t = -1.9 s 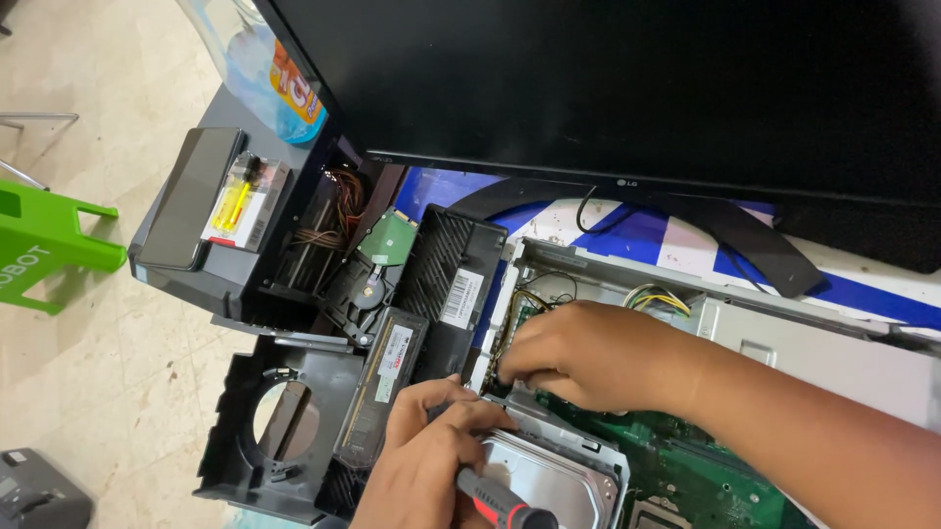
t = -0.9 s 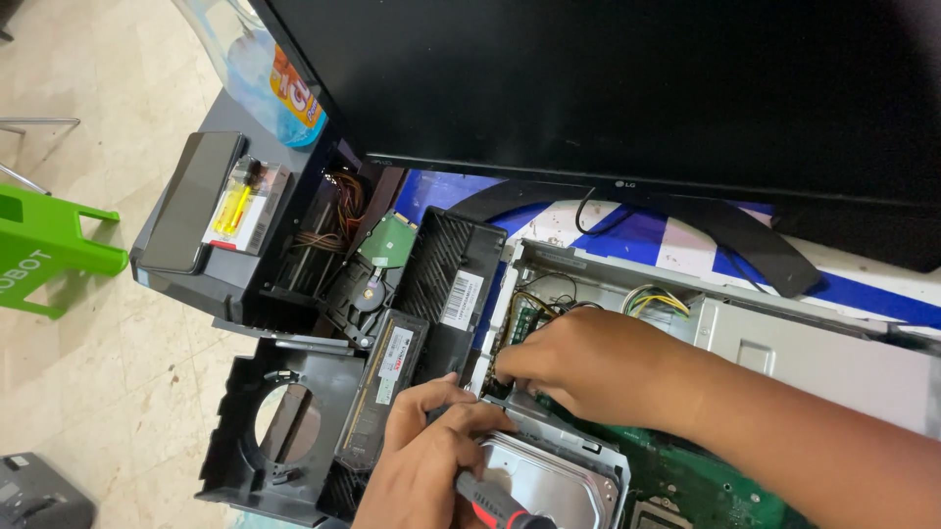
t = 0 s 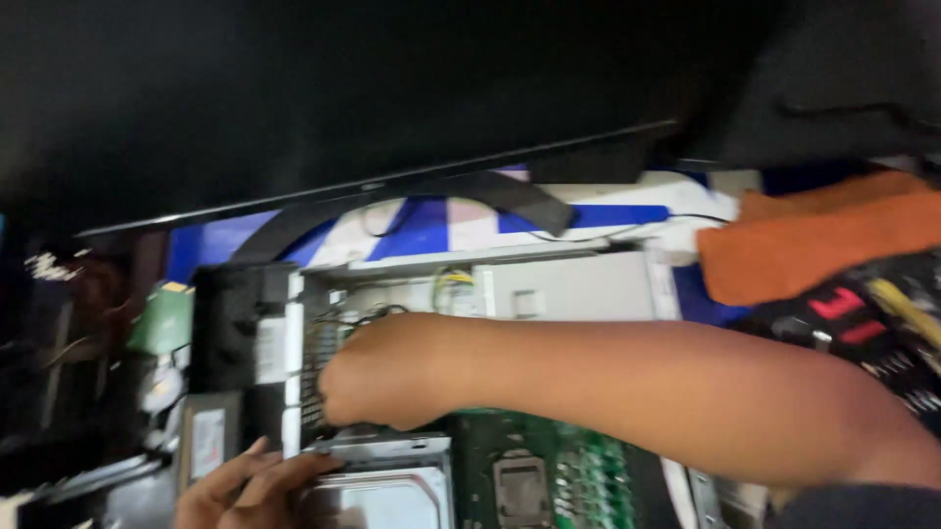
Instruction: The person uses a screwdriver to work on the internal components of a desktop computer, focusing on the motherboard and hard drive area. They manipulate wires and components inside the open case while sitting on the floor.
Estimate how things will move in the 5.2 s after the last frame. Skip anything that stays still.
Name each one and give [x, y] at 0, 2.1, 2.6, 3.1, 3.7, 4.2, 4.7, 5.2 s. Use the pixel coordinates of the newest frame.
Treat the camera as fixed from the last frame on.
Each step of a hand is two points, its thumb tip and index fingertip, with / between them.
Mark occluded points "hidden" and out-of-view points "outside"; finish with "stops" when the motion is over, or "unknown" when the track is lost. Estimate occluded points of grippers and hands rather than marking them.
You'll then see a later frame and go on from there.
red and black screwdriver: hidden hidden hidden [282, 419] [319, 420] [328, 404] [335, 400] [343, 413]
right hand: [378, 395]/[375, 414] [370, 392]/[355, 407] [354, 387]/[353, 392] [690, 253]/[683, 264] [785, 366]/[767, 352] [768, 359]/[760, 351] [783, 367]/[775, 355] [860, 361]/[851, 351]

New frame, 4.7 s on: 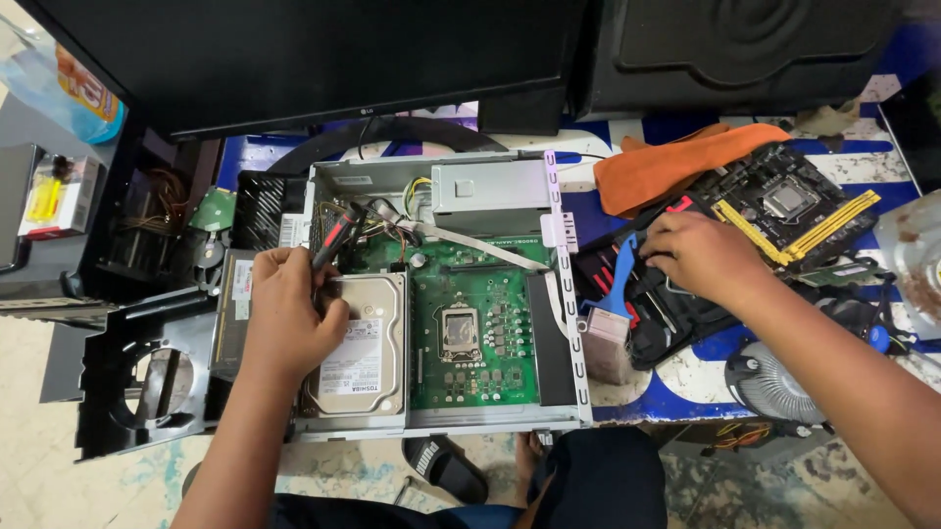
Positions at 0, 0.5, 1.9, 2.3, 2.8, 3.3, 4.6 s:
red and black screwdriver: [329, 245] [334, 243] [448, 375] [424, 364] [440, 363] [536, 365] [529, 339]
small metal screw: hidden hidden [536, 455] [514, 443] [491, 430] [471, 419] [454, 386]
left hand: [330, 309]/[321, 290] [331, 300]/[318, 289] [527, 459]/[464, 450] [503, 462]/[444, 444] [505, 479]/[451, 442] [457, 419]/[417, 417] [415, 378]/[409, 385]
right hand: [655, 264]/[650, 257] [686, 239]/[685, 236] [541, 460]/[551, 455] [514, 474]/[534, 440] [437, 389]/[430, 287] [534, 380]/[595, 291] [537, 347]/[586, 285]

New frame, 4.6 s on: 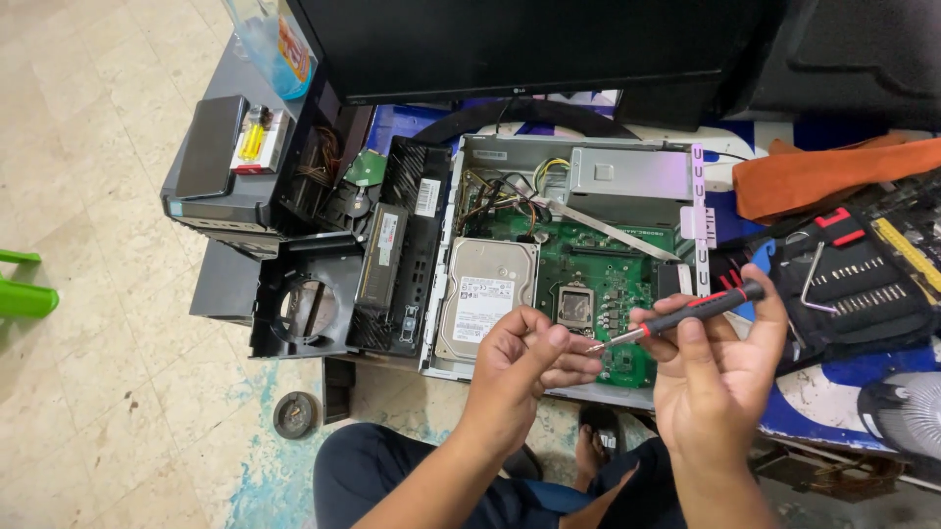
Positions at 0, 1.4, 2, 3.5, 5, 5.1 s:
red and black screwdriver: [679, 316] [491, 180] [490, 199] hidden hidden hidden
left hand: [564, 333]/[552, 340] [474, 264]/[466, 229] [470, 284]/[469, 247] [466, 287]/[466, 243] [462, 264]/[451, 243] [461, 248]/[458, 247]
right hand: [691, 323]/[747, 273] [497, 194]/[491, 154] [495, 216]/[486, 182] [486, 207]/[487, 220] [471, 196]/[439, 204] [450, 204]/[459, 193]

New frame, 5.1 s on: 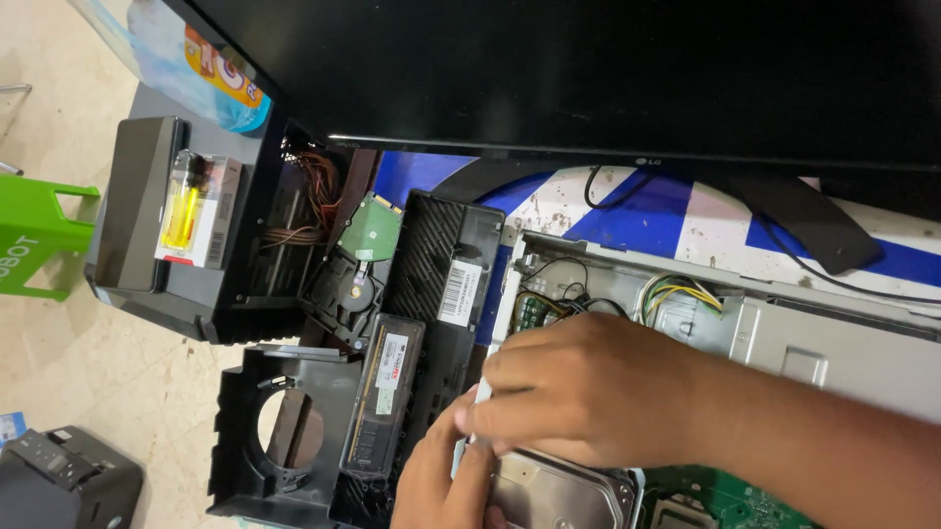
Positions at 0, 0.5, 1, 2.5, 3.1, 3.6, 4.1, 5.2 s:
left hand: [498, 489]/[498, 429] [494, 493]/[492, 416] [480, 472]/[488, 408] [484, 449]/[483, 387] [474, 466]/[485, 398] [463, 362]/[494, 329] [507, 272]/[539, 243] [522, 290]/[553, 240]
right hand: [483, 433]/[500, 424] [471, 447]/[497, 422] [511, 432]/[503, 459] [490, 401]/[502, 393] [494, 408]/[501, 394] [502, 428]/[505, 408] [499, 436]/[507, 415] [508, 415]/[506, 401]

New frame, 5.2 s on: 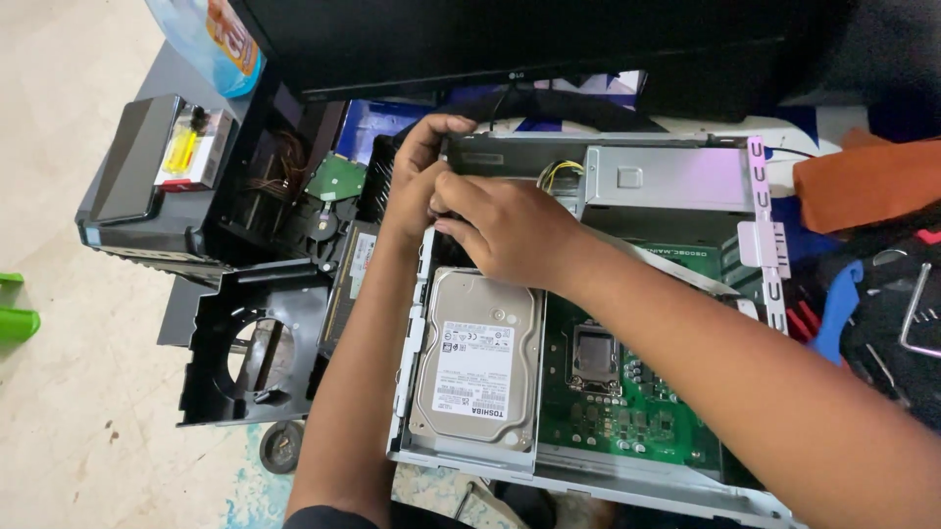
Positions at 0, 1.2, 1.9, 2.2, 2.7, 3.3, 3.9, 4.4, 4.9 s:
left hand: [449, 176]/[463, 126] [455, 166]/[466, 129] [454, 166]/[472, 144] [454, 167]/[473, 155] [410, 170]/[427, 153] [525, 307]/[478, 266] [478, 275]/[487, 271] [483, 289]/[485, 282] [486, 279]/[488, 283]
right hand: [443, 225]/[439, 210] [445, 236]/[443, 192] [442, 227]/[432, 190] [452, 230]/[446, 192] [471, 238]/[454, 210] [482, 213]/[462, 230] [485, 237]/[476, 244] [488, 249]/[477, 257] [464, 268]/[461, 267]

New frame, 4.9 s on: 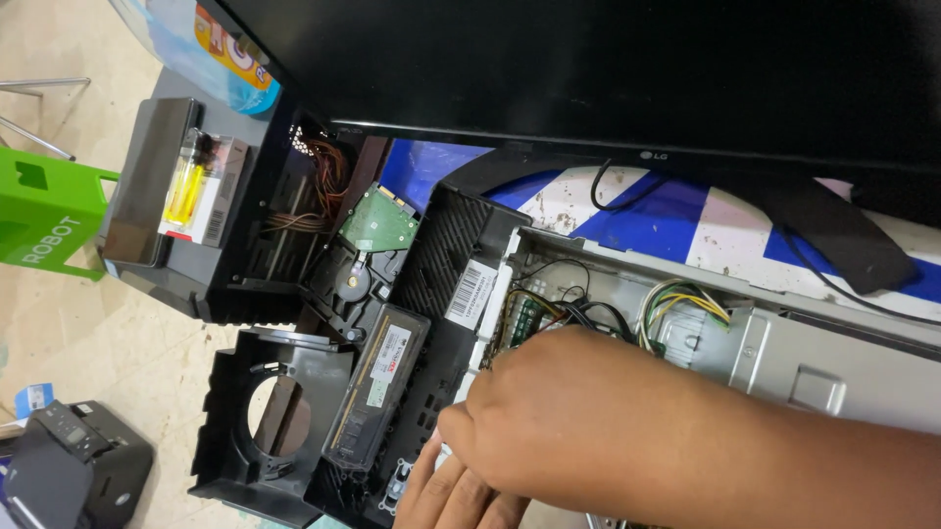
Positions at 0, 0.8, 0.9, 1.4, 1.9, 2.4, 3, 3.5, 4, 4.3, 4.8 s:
left hand: [530, 490]/[536, 467] [517, 483]/[535, 465] [526, 489]/[538, 463] [527, 496]/[533, 456] [532, 492]/[534, 453] [526, 482]/[539, 467] [520, 483]/[525, 467] [502, 506]/[529, 465] outside/[490, 527] outside [459, 310]/[483, 281]
right hand: [506, 443]/[502, 443] [525, 433]/[513, 432] [533, 416]/[509, 425] [516, 403]/[500, 426] [533, 403]/[526, 424] [533, 433]/[540, 445] [503, 469]/[539, 464] [527, 436]/[528, 448] [494, 484]/[503, 460] [502, 463]/[489, 444] [508, 426]/[522, 406]

